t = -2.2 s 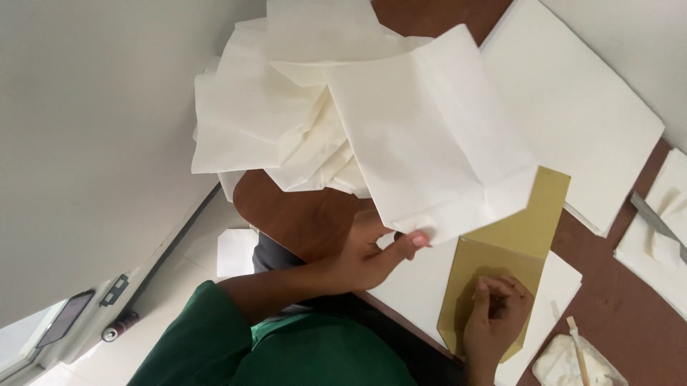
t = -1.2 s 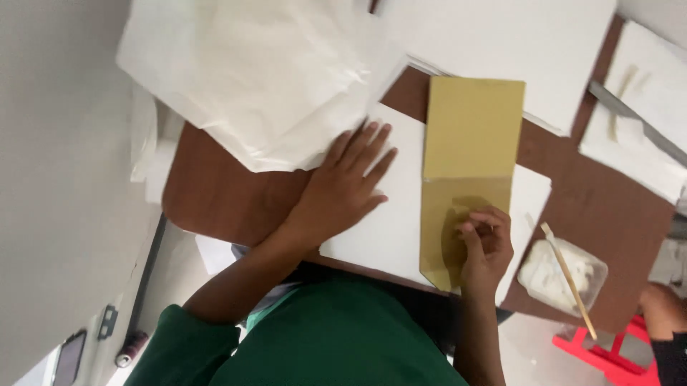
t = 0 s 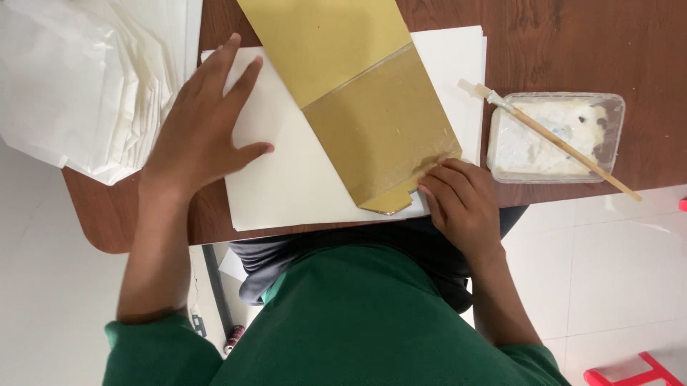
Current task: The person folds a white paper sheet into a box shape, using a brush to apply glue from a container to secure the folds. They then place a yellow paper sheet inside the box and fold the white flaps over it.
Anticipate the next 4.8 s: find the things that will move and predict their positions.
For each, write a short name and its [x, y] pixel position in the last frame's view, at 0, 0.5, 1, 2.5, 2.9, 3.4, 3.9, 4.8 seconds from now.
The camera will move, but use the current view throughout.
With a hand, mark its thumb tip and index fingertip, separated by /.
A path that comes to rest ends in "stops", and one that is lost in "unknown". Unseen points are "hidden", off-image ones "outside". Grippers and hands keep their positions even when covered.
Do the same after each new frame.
yellow cardboard template: [359, 79] [389, 58] [338, 35] [347, 40] [360, 38] [366, 18] [384, 10] [439, 84]
white paper sheet: [317, 145] [317, 145] [314, 143] [308, 130] [344, 149] [377, 134] [374, 130] [382, 132]
left hand: [266, 148]/[256, 61] [291, 113]/[254, 52] [291, 124]/[249, 57] [248, 111]/[240, 20] [320, 108]/[328, 61] [368, 165]/[388, 130] [371, 168]/[389, 136] unknown
right hand: [422, 184]/[425, 178] [488, 200]/[489, 195] [399, 175]/[406, 172] [389, 178]/[399, 157] [393, 177]/[395, 162] [431, 181]/[425, 151] [417, 168]/[416, 146] [351, 232]/[331, 197]

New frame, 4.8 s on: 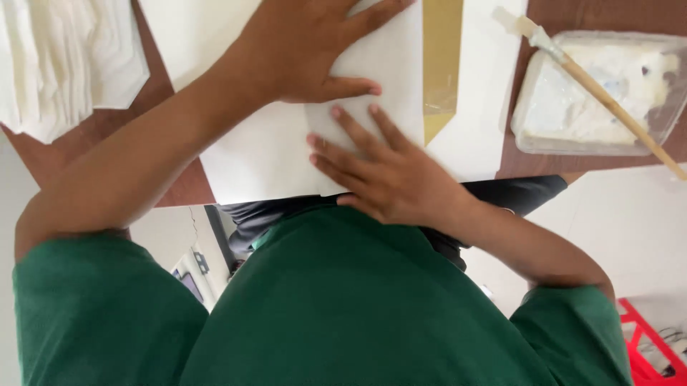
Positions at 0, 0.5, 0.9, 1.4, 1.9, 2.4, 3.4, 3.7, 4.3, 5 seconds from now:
white paper sheet: [381, 70] [381, 69] [381, 68] [378, 74] [357, 74] [346, 77] [349, 83] [346, 82] [343, 85] [342, 88]
right hand: [334, 199]/[310, 157] [430, 171]/[427, 155] [439, 158]/[499, 135] [439, 178]/[483, 147] [453, 170]/[504, 144] [444, 156]/[483, 134] [448, 132]/[462, 152] [460, 141]/[465, 133] [446, 148]/[455, 151] [446, 93]/[462, 75]

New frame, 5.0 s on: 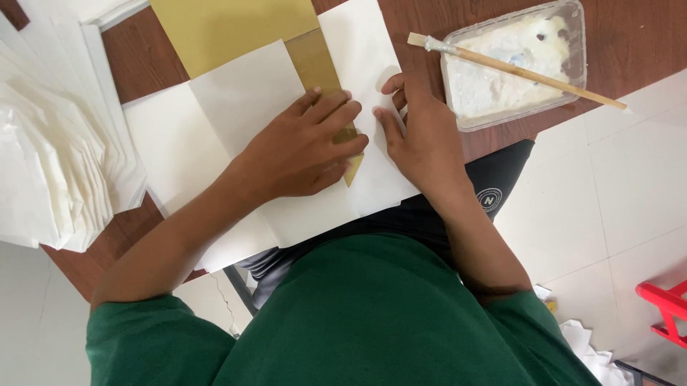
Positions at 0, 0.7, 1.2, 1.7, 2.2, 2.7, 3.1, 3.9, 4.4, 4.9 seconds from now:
white paper sheet: [301, 134] [299, 129] [293, 132] [285, 138] [282, 140] [277, 140] [274, 136] [283, 132] stops
left hand: [344, 159]/[354, 141] [312, 157]/[288, 99] [304, 191]/[285, 93] [303, 195]/[285, 96] [305, 197]/[283, 95] [307, 196]/[281, 94] [303, 191]/[281, 94] [295, 158]/[279, 85] stops
right hand: [383, 110]/[388, 93] [380, 142]/[406, 97] [380, 141]/[407, 151] [349, 154]/[363, 163] [321, 169]/[336, 173] [333, 167]/[340, 170] [324, 91]/[318, 101] [335, 101]/[296, 76] [338, 100]/[305, 88] [333, 108]/[306, 85]

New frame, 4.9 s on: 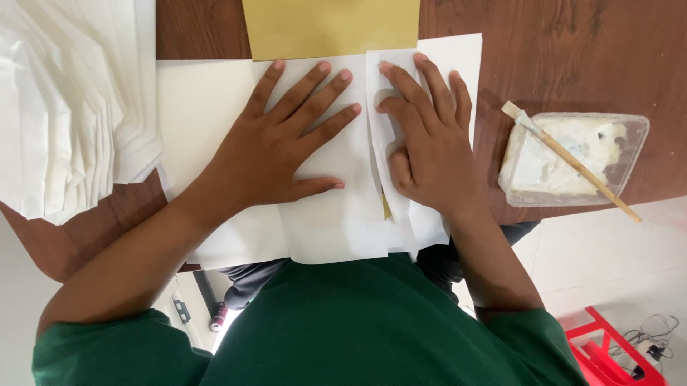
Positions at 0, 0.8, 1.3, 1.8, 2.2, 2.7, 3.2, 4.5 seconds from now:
yellow cardboard template: [335, 39] [335, 39] [335, 39] [400, 108] [406, 106] [422, 91] stops
white paper sheet: [346, 159] [340, 168] [355, 153] [358, 143] [357, 138] [353, 133] [354, 136] [354, 143]
left hand: [350, 182]/[359, 106] [348, 186]/[355, 115] [360, 258]/[385, 207] [387, 263]/[407, 192] [415, 239]/[416, 174] [423, 237]/[408, 180] [409, 228]/[409, 180] [337, 232]/[336, 112]
right hand: [406, 148]/[385, 115] [407, 161]/[402, 134] [438, 212]/[464, 191] [453, 180]/[464, 174] [456, 171]/[463, 176] [456, 170]/[461, 178] [460, 178]/[460, 190] [442, 199]/[459, 189]

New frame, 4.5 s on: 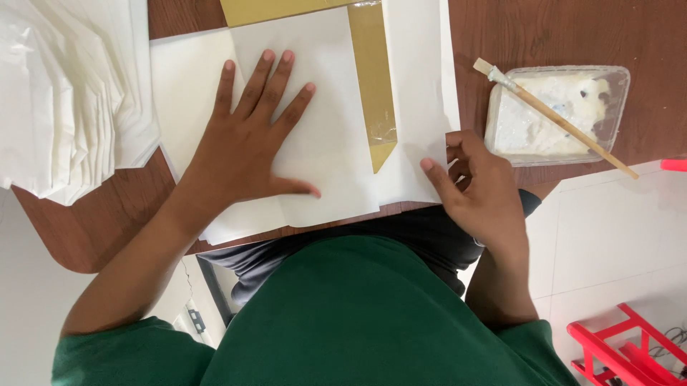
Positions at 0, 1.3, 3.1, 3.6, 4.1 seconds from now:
white paper sheet: [335, 113] [321, 108] [336, 128] [313, 128] [318, 125]
left hand: [325, 200]/[314, 83] [351, 147]/[334, 27] unknown
right hand: [425, 162]/[442, 153] [360, 101]/[370, 112] [393, 231]/[368, 199] [310, 179]/[306, 118] [320, 268]/[289, 225]

